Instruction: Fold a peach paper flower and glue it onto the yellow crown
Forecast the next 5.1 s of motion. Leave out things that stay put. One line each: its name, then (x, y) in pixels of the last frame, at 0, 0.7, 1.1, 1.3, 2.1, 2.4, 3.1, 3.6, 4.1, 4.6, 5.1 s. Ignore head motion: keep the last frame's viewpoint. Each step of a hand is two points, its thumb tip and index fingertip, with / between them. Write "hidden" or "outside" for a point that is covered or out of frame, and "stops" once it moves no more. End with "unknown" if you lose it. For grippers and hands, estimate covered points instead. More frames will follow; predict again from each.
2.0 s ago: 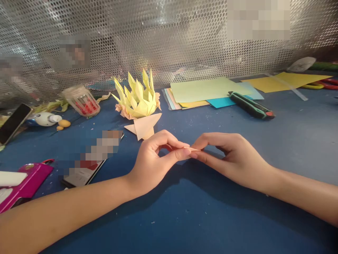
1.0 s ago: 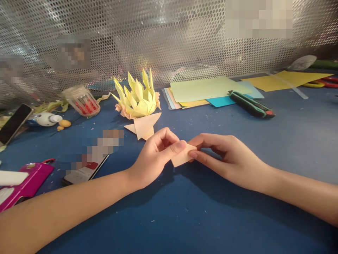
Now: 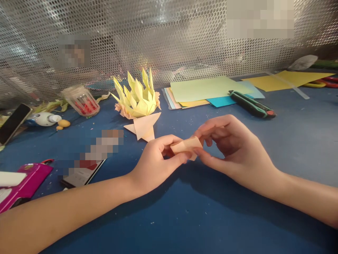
small folded peach paper: (187, 147) (188, 147) (187, 149) (187, 149) (190, 154) (190, 157) (189, 156) (191, 151) stops
left hand: (194, 153)/(192, 153) (188, 137)/(192, 152) (187, 139)/(192, 154) (191, 140)/(190, 154) (192, 148)/(188, 162) (191, 145)/(185, 165) (195, 146)/(192, 158) (191, 148)/(193, 156) (191, 145)/(192, 155) (191, 148)/(191, 159) (189, 144)/(195, 157)
right hand: (196, 151)/(202, 137) (195, 145)/(193, 148) (194, 145)/(190, 149) (195, 144)/(189, 149) (189, 150)/(197, 158) (190, 152)/(199, 160) (189, 152)/(198, 162) (191, 143)/(200, 155) (190, 145)/(197, 153) (187, 150)/(197, 156) (188, 150)/(199, 154)

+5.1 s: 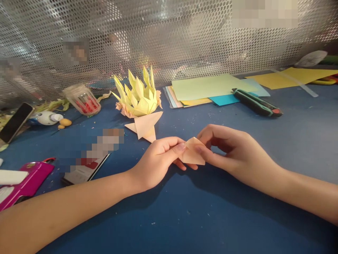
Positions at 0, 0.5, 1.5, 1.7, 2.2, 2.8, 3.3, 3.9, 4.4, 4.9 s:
small folded peach paper: (192, 152) (189, 147) (188, 151) (189, 151) (184, 146) (189, 149) (187, 147) (186, 146) (187, 150) (189, 150)
left hand: (191, 143)/(197, 157) (187, 138)/(192, 152) (188, 141)/(193, 158) (189, 140)/(193, 157) (187, 136)/(186, 150) (188, 134)/(179, 143) (192, 138)/(179, 136) (189, 141)/(177, 140) (194, 149)/(177, 145) (197, 151)/(178, 147)
right hand: (191, 150)/(202, 154) (202, 145)/(191, 151) (210, 161)/(194, 161) (211, 160)/(194, 163) (195, 159)/(190, 155) (204, 146)/(190, 150) (197, 157)/(192, 154) (197, 159)/(193, 156) (195, 163)/(195, 162) (193, 153)/(193, 155)

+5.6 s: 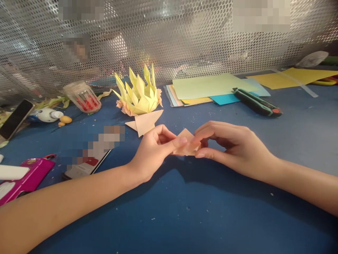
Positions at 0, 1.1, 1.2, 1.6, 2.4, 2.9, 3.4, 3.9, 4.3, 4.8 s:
small folded peach paper: (186, 143) (189, 148) (188, 148) (192, 151) (189, 147) (190, 147) (190, 148) (188, 148) (189, 147) (190, 141)
left hand: (193, 137)/(174, 143) (199, 153)/(179, 147) (198, 150)/(179, 144) (200, 151)/(186, 145) (200, 152)/(183, 148) (198, 144)/(190, 142) (199, 151)/(190, 145) (194, 146)/(179, 150) (190, 147)/(184, 141) (193, 141)/(181, 145)
right hand: (194, 154)/(194, 150) (193, 149)/(198, 155) (193, 151)/(197, 155) (194, 152)/(202, 150) (196, 150)/(198, 142) (192, 149)/(199, 140) (192, 149)/(198, 147) (193, 152)/(198, 144) (195, 146)/(200, 134) (194, 151)/(199, 142)

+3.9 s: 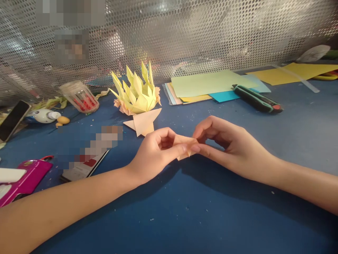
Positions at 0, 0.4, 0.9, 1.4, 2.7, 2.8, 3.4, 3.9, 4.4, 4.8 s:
small folded peach paper: (186, 147) (187, 146) (188, 140) (186, 140) (190, 143) (190, 144) (190, 147) (193, 149) (190, 140) (188, 140)
left hand: (192, 145)/(177, 149) (188, 146)/(182, 140) (191, 140)/(179, 144) (188, 140)/(192, 148) (198, 144)/(195, 158) (198, 146)/(196, 159) (196, 150)/(195, 160) (199, 149)/(199, 164) (194, 139)/(192, 155) (195, 142)/(197, 151)
right hand: (191, 151)/(197, 143) (193, 145)/(198, 132) (192, 151)/(197, 141) (192, 147)/(195, 138) (203, 151)/(192, 158) (203, 151)/(191, 153) (193, 148)/(194, 143) (194, 144)/(194, 149) (195, 141)/(196, 139) (190, 144)/(190, 147)

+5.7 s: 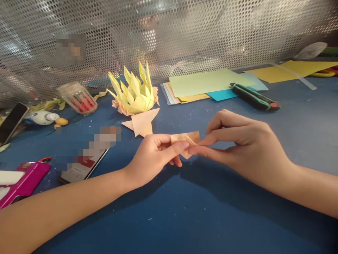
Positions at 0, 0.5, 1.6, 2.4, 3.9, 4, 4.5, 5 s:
small folded peach paper: (186, 143) (184, 145) (190, 150) (188, 147) (190, 147) (190, 148) (189, 143) (187, 136)
left hand: (192, 142)/(193, 152) (192, 144)/(188, 155) (192, 152)/(197, 160) (192, 145)/(196, 158) (195, 153)/(187, 167) (196, 152)/(187, 168) (193, 146)/(193, 141) (182, 144)/(184, 124)
right hand: (190, 148)/(199, 152) (187, 148)/(191, 145) (194, 153)/(184, 151) (202, 147)/(192, 154) (188, 154)/(197, 154) (188, 153)/(196, 155) (195, 149)/(193, 149) (202, 140)/(196, 144)

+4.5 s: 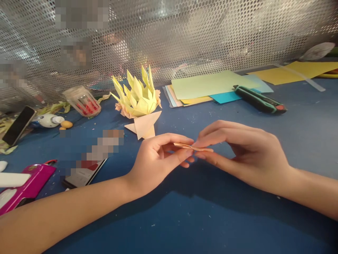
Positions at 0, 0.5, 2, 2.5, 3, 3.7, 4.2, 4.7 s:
small folded peach paper: (193, 147) (191, 141) (187, 154) (190, 154) (196, 159) (194, 149) (192, 149) (190, 151)
left hand: (197, 151)/(197, 146) (186, 149)/(188, 128) (193, 148)/(185, 136) (191, 146)/(189, 138) (199, 157)/(190, 152) (194, 145)/(181, 147) (194, 142)/(195, 142) (194, 140)/(193, 143)
right hand: (200, 155)/(197, 154) (207, 145)/(201, 150) (191, 152)/(197, 134) (188, 150)/(191, 155) (198, 145)/(197, 154) (194, 146)/(195, 150) (198, 144)/(195, 148) (205, 150)/(190, 153)

